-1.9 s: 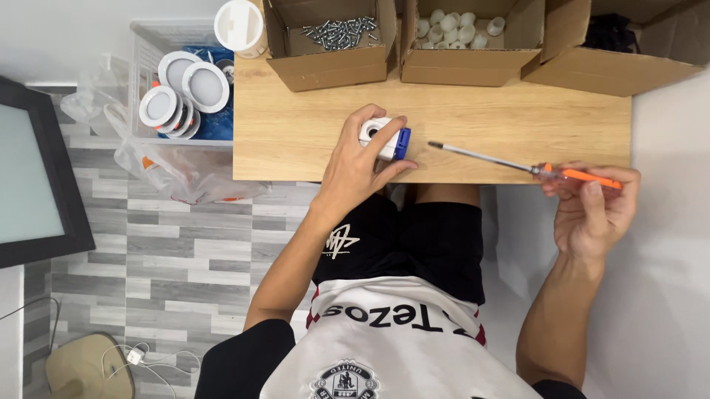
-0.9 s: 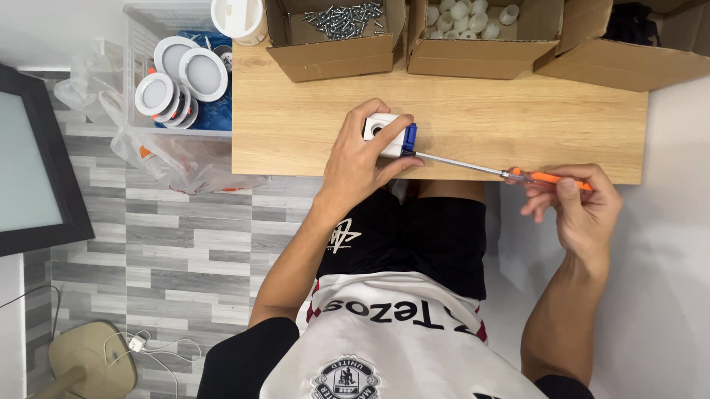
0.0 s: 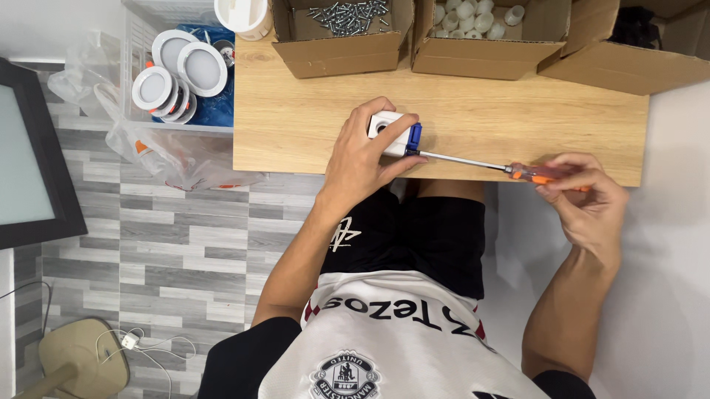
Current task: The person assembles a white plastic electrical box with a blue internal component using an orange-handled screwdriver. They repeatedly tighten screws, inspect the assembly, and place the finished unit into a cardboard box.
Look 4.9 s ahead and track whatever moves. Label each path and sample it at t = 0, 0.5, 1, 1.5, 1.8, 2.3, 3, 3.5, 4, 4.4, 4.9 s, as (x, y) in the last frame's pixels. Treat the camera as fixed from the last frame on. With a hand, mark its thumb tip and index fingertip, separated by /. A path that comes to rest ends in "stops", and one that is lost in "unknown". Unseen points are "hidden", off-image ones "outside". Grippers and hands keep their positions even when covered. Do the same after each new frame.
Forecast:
orange-handled screwdriver: (508, 168) (507, 172) (505, 175) (503, 179) (509, 176) (509, 174) (510, 175) (506, 182) (503, 185) (506, 181) (514, 184)
right hand: (540, 188)/(552, 189) (541, 185)/(553, 173) (546, 176)/(543, 172) (553, 182)/(533, 177) (539, 199)/(558, 184) (546, 187)/(554, 180) (543, 193)/(561, 182) (546, 189)/(541, 182) (553, 184)/(531, 191) (532, 209)/(556, 184) (542, 207)/(556, 202)

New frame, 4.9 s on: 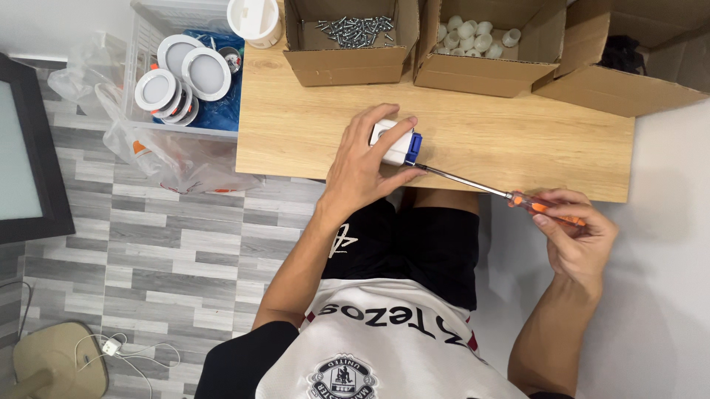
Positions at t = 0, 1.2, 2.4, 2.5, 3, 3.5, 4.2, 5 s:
orange-handled screwdriver: (509, 196) (544, 191) (519, 179) (519, 178) (518, 181) (514, 185) stops
left hand: (423, 168)/(413, 120) (403, 185)/(433, 122) (425, 167)/(429, 132) (424, 167)/(428, 132) (424, 170)/(425, 145) stops
right hand: (535, 219)/(549, 214) (578, 217)/(592, 208) (580, 184)/(571, 186) (580, 184)/(573, 186) (579, 182)/(570, 186) (572, 176)/(557, 199) (539, 202)/(559, 175) (548, 191)/(546, 179)

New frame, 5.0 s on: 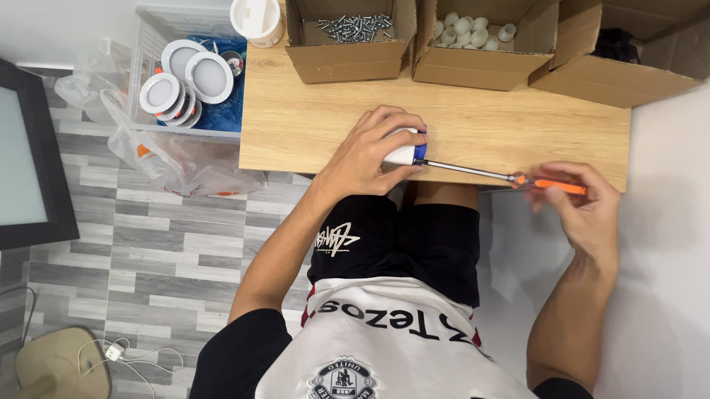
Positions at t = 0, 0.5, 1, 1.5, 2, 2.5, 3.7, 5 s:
orange-handled screwdriver: (510, 178) (512, 176) (511, 179) (511, 176) (513, 173) (514, 174) (513, 177) (520, 190)
left hand: (424, 168)/(425, 143) (423, 169)/(424, 145) (423, 168)/(424, 145) (423, 168)/(424, 144) (423, 168)/(420, 149) (423, 166)/(427, 148) (425, 161)/(430, 144) (411, 153)/(415, 149)
right hand: (547, 183)/(545, 172) (539, 197)/(557, 186) (551, 180)/(548, 178) (551, 186)/(552, 162) (540, 195)/(561, 172) (545, 190)/(557, 181) (551, 185)/(556, 180) (548, 207)/(575, 217)

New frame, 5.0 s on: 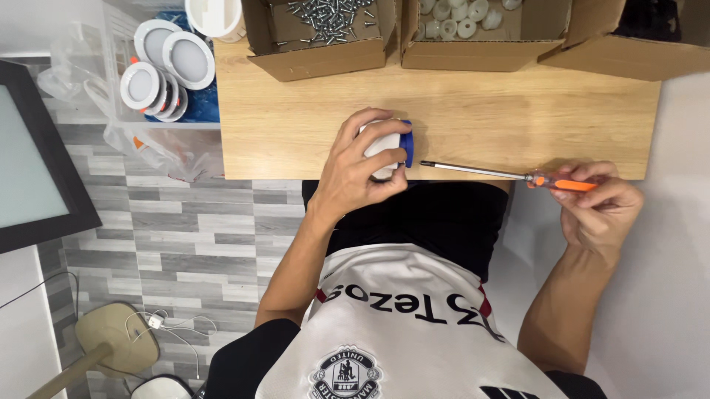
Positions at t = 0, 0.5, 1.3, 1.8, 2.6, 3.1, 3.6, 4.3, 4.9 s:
white plastic electrical box with blue end: (386, 146) (386, 144) (392, 133) (392, 133) (395, 140) stops
orange-handled screwdriver: (525, 177) (515, 176) (535, 165) (538, 169) (533, 161) (526, 164) (521, 168) stops
left hand: (399, 161)/(402, 158) (399, 159)/(401, 162) (401, 123)/(393, 116) (401, 137)/(395, 110) (414, 141)/(412, 113) (425, 163)/(416, 134) (417, 160)/(420, 140) stops
right hand: (554, 197)/(583, 209) (551, 194)/(575, 204) (567, 185)/(595, 184) (597, 176)/(600, 168) (606, 161)/(601, 158) (599, 164)/(594, 160) (578, 159)/(578, 169) (576, 149)/(563, 154) (571, 161)/(559, 149)

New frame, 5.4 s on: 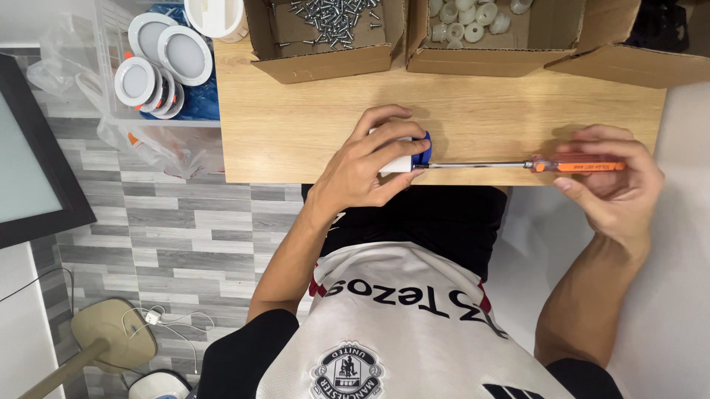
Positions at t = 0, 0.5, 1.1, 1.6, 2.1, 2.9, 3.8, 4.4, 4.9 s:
orange-handled screwdriver: (526, 164) (528, 165) (529, 167) (528, 168) (525, 171) (536, 170) (549, 174) (564, 173) (564, 170)
left hand: (425, 168)/(426, 147) (423, 164)/(426, 147) (411, 167)/(426, 149) (410, 168)/(425, 150) (412, 169)/(422, 151) (414, 169)/(415, 159) (427, 165)/(420, 162) (368, 70)/(355, 62) (422, 196)/(420, 155)
right hand: (558, 182)/(586, 149) (565, 179)/(597, 161) (564, 181)/(595, 162) (569, 176)/(588, 162) (583, 160)/(578, 158) (572, 188)/(611, 171) (583, 195)/(614, 183) (601, 196)/(633, 179) (627, 184)/(632, 172)

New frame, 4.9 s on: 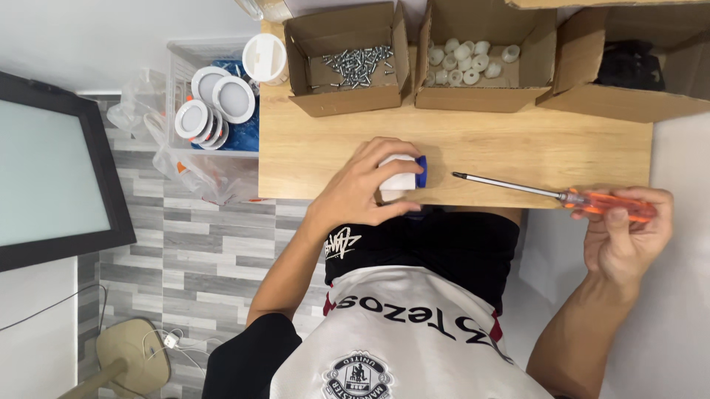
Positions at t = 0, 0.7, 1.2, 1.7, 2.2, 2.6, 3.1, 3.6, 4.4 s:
orange-handled screwdriver: (559, 195) (534, 204) (527, 206) (527, 208) (525, 199) (528, 202) (529, 201) (527, 202) (526, 211)
left hand: (421, 208)/(419, 172) (423, 180)/(421, 159) (437, 202)/(427, 162) stops
right hand: (616, 207)/(623, 198) (587, 206)/(593, 204) (586, 198)/(582, 209) (575, 202)/(575, 221) (557, 220)/(574, 194) (568, 203)/(573, 191) (579, 185)/(568, 200) (573, 214)/(573, 186) (568, 212)/(565, 206)

